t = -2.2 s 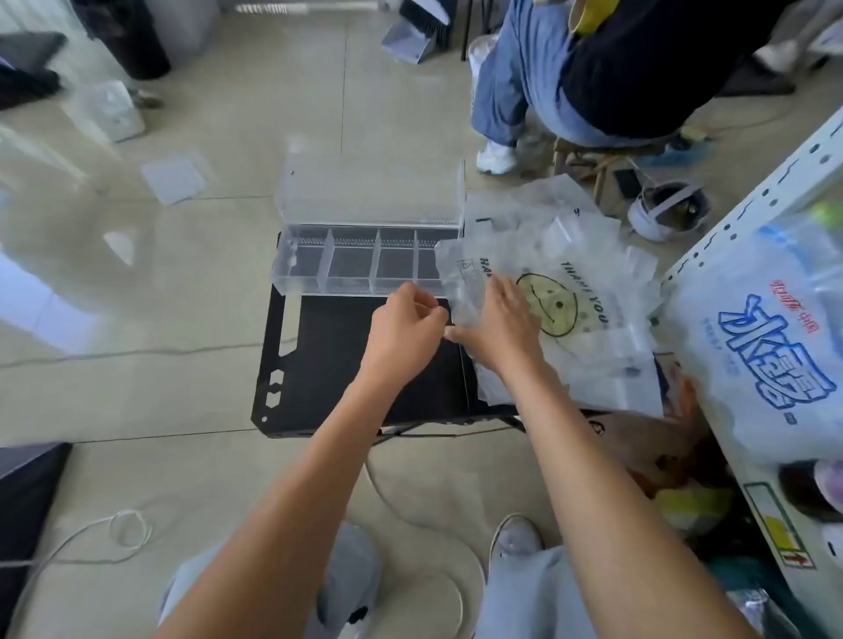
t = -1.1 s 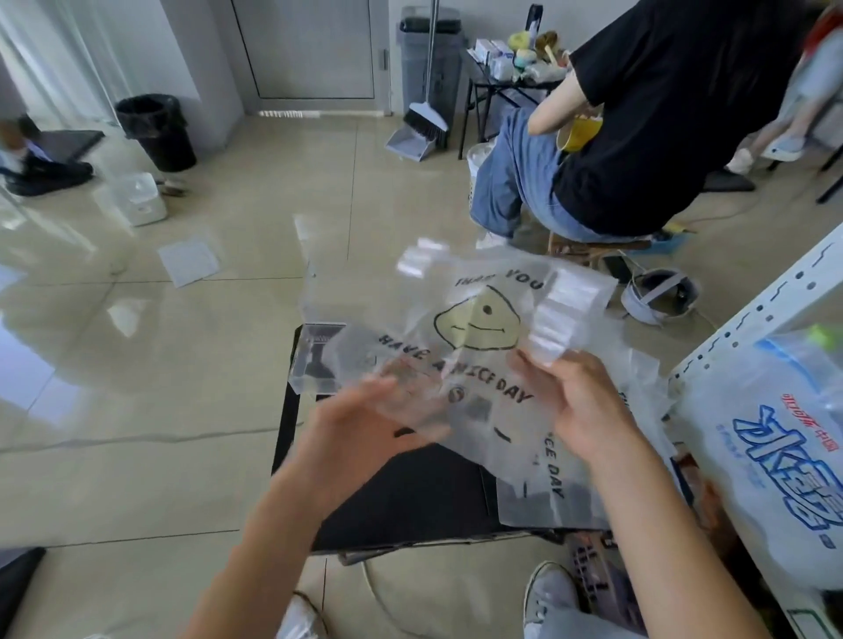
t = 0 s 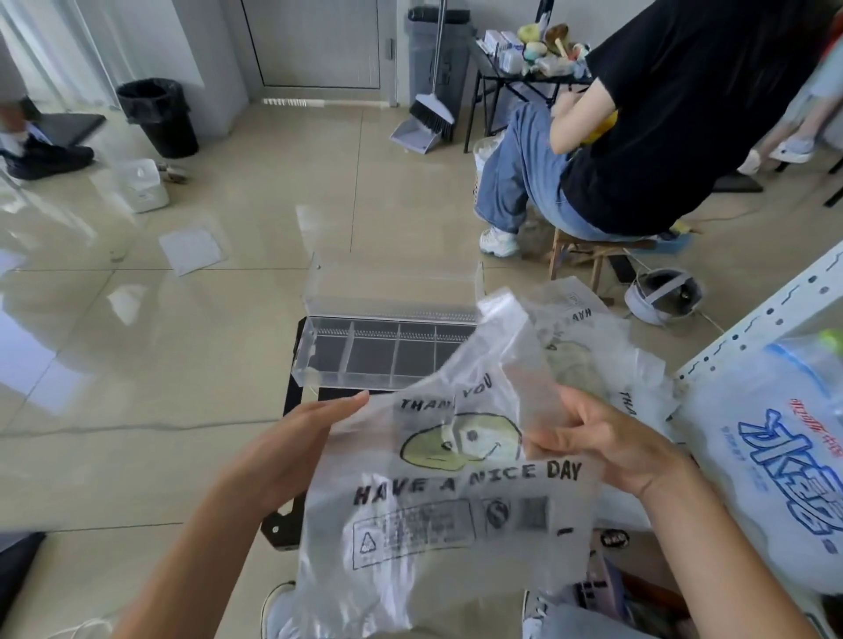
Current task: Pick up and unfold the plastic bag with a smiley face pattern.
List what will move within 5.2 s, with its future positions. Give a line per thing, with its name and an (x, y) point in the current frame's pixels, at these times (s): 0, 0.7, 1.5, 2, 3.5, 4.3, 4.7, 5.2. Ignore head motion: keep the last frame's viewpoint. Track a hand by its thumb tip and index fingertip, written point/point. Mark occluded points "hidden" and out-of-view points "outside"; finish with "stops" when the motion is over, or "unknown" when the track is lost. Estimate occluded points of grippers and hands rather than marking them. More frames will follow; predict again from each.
translucent smiley face plastic bag: (448, 472) (440, 442) (447, 419) (444, 405) (444, 407) (443, 398) (443, 395) (447, 403)
left hand: (378, 397)/(388, 401) (347, 386)/(366, 358) (361, 395)/(361, 378) (358, 379)/(374, 382) (341, 391)/(360, 378) (351, 372)/(371, 376) (346, 355)/(371, 365) (353, 363)/(371, 365)
right hand: (524, 441)/(512, 406) (528, 384)/(511, 372) (534, 364)/(519, 368) (522, 352)/(508, 366) (533, 368)/(522, 352) (537, 362)/(512, 358) (534, 381)/(512, 366) (543, 347)/(518, 347)

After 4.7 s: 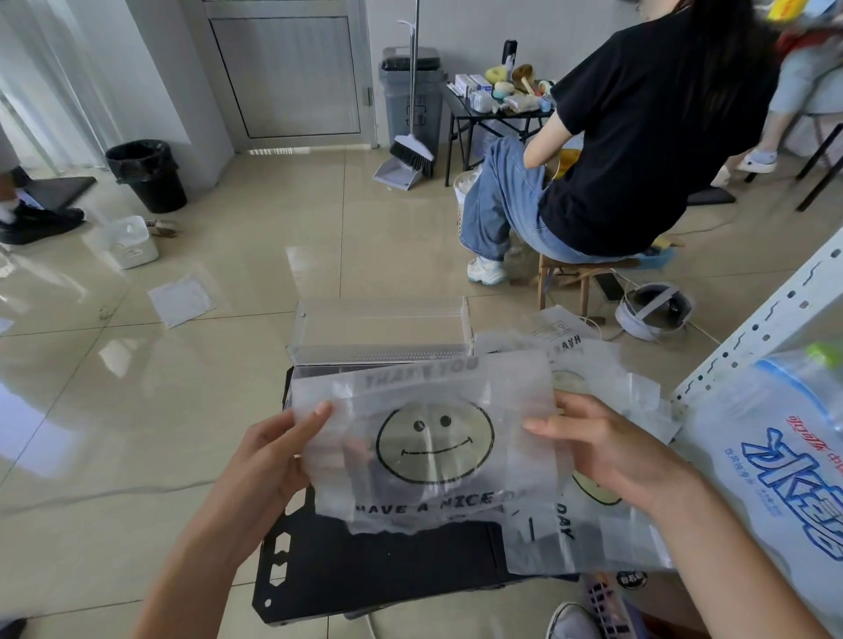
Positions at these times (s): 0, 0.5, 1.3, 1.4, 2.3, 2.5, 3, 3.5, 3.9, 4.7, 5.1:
translucent smiley face plastic bag: (432, 445) (437, 453) (450, 460) (438, 459) (428, 447) (428, 452) (427, 447) (428, 456) (431, 451) stops
left hand: (329, 411)/(356, 419) (337, 420)/(356, 418) (367, 453)/(374, 441) (355, 445)/(364, 437) (338, 420)/(360, 408) (339, 413)/(357, 410) (340, 420)/(365, 406) (328, 403)/(358, 406) (333, 399)/(358, 412) (335, 419)/(363, 422) (341, 426)/(356, 417)
right hand: (523, 423)/(502, 407) (530, 386)/(506, 387) (533, 392)/(512, 386) (538, 384)/(506, 394) (524, 405)/(520, 362) (522, 410)/(504, 395) (552, 368)/(546, 390) (515, 379)/(499, 389) (515, 394)/(502, 391) (532, 412)/(509, 400) (532, 416)/(512, 412)

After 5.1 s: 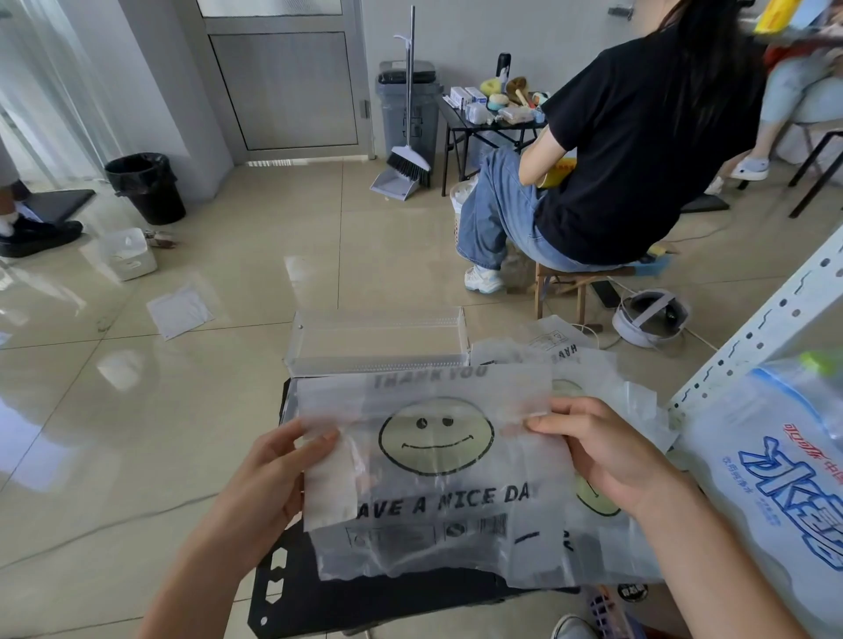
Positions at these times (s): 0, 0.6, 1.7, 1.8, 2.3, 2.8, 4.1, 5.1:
translucent smiley face plastic bag: (432, 464) (435, 465) (430, 468) (426, 461) (424, 461) (426, 451) stops
left hand: (337, 439)/(352, 430) (329, 429)/(334, 434) (338, 420)/(350, 411) (342, 409)/(350, 407) (333, 425)/(334, 403) (309, 436)/(337, 429) (349, 431)/(355, 427) (344, 419)/(349, 400)
right hand: (528, 428)/(509, 423) (530, 400)/(521, 395) (526, 392)/(507, 388) (532, 380)/(509, 388) (516, 415)/(512, 396) (519, 422)/(510, 383) (514, 414)/(509, 389) (526, 413)/(497, 396)

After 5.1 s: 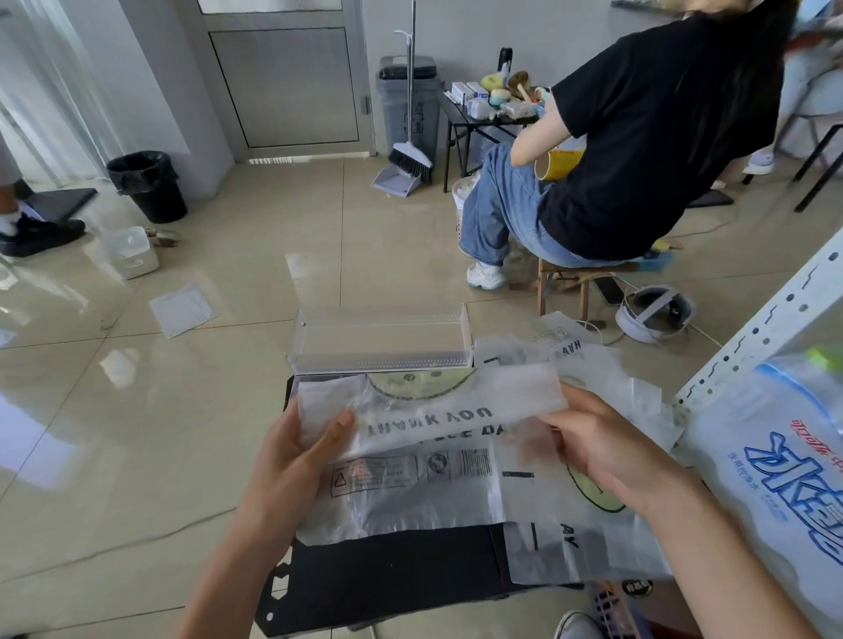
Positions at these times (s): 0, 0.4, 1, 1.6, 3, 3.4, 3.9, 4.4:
translucent smiley face plastic bag: (428, 445) (427, 448) (435, 446) (444, 417) (445, 428) (451, 458) (459, 437) (454, 425)
left hand: (349, 416)/(353, 397) (351, 423)/(352, 401) (351, 432)/(358, 423) (345, 449)/(363, 418) (369, 454)/(374, 441) (322, 449)/(338, 443) (323, 424)/(347, 461) (359, 454)/(365, 451)
right hand: (531, 409)/(502, 393) (517, 402)/(499, 404) (529, 420)/(513, 397) (542, 398)/(525, 381) (544, 398)/(540, 375) (552, 415)/(543, 391) (569, 397)/(558, 367) (566, 395)/(559, 367)

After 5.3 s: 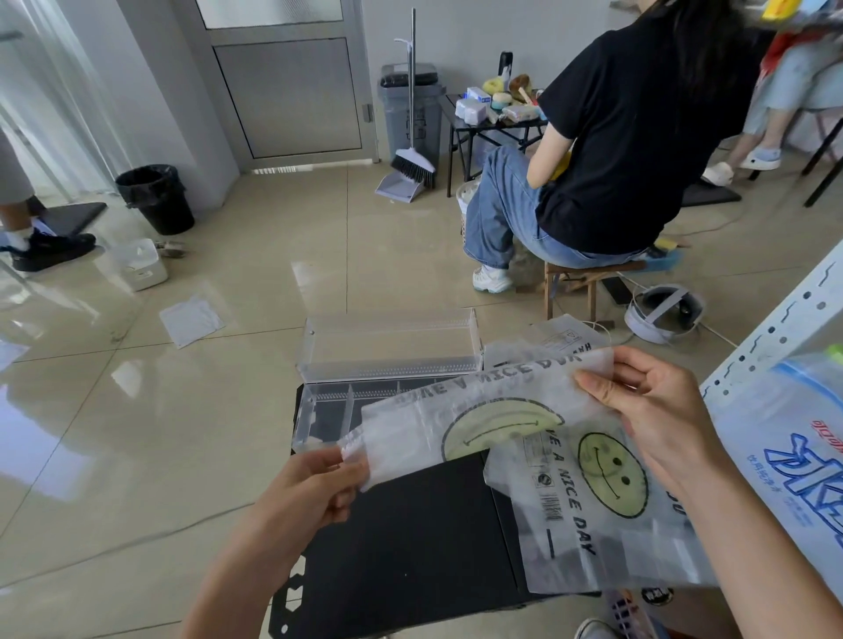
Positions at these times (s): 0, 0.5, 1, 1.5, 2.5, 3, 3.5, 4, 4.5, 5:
translucent smiley face plastic bag: (481, 416) (476, 422) (464, 420) (463, 425) (472, 423) (473, 422) (449, 425) (444, 434) (450, 430) (456, 543)
left hand: (380, 472)/(367, 490) (383, 446)/(400, 444) (359, 431)/(375, 419) (350, 419)/(370, 421) (355, 442)/(382, 431) (362, 438)/(350, 434) (380, 435)/(363, 407) (353, 402)/(354, 407) (339, 411)/(327, 410) (476, 544)/(480, 544)
right hand: (594, 388)/(580, 355) (580, 398)/(564, 365) (571, 402)/(557, 370) (566, 405)/(551, 372) (579, 406)/(562, 372) (577, 401)/(561, 370) (544, 399)/(539, 378) (527, 385)/(521, 388) (543, 385)/(541, 386) (509, 438)/(508, 429)

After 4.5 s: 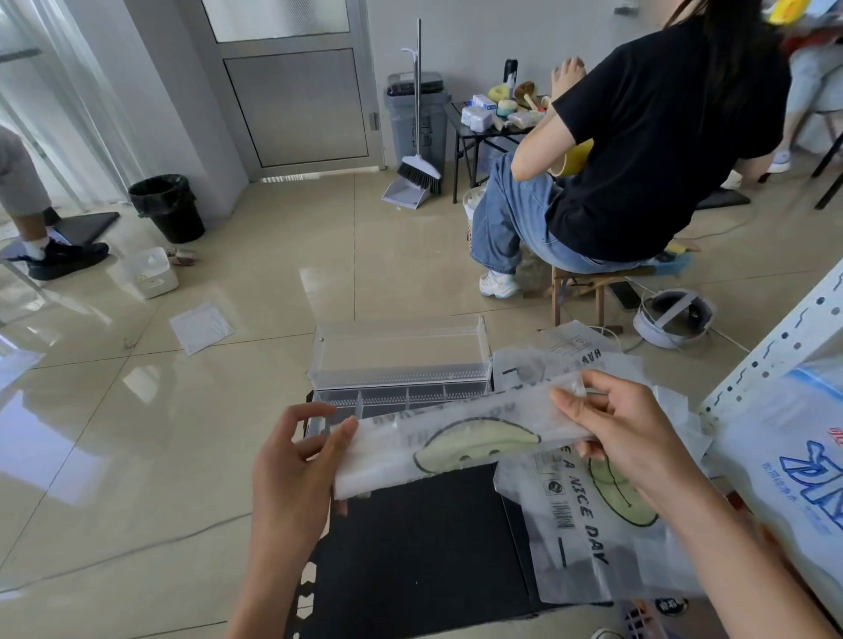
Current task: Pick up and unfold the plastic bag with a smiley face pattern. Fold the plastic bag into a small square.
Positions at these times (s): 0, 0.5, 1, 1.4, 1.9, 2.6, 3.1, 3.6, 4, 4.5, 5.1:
translucent smiley face plastic bag: (461, 437) (468, 552) (498, 486) (501, 470) (502, 476) (484, 441) (531, 420) (509, 427) (473, 436) (436, 460) (454, 461)
left hand: (350, 419)/(339, 418) (488, 553)/(493, 553) (518, 505)/(539, 502) (527, 516)/(550, 500) (520, 528)/(540, 509) (445, 449)/(474, 437) (447, 458)/(456, 442) (425, 439)/(460, 435) (422, 430)/(449, 432) (379, 414)/(448, 436) (411, 437)/(434, 427)
right hand: (554, 392)/(551, 393) (521, 446)/(519, 436) (482, 446)/(503, 469) (480, 453)/(494, 465) (476, 448)/(484, 453) (548, 435)/(506, 358) (553, 385)/(533, 377) (541, 410)/(526, 361) (533, 448)/(490, 367) (486, 467)/(432, 409) (473, 422)/(475, 437)

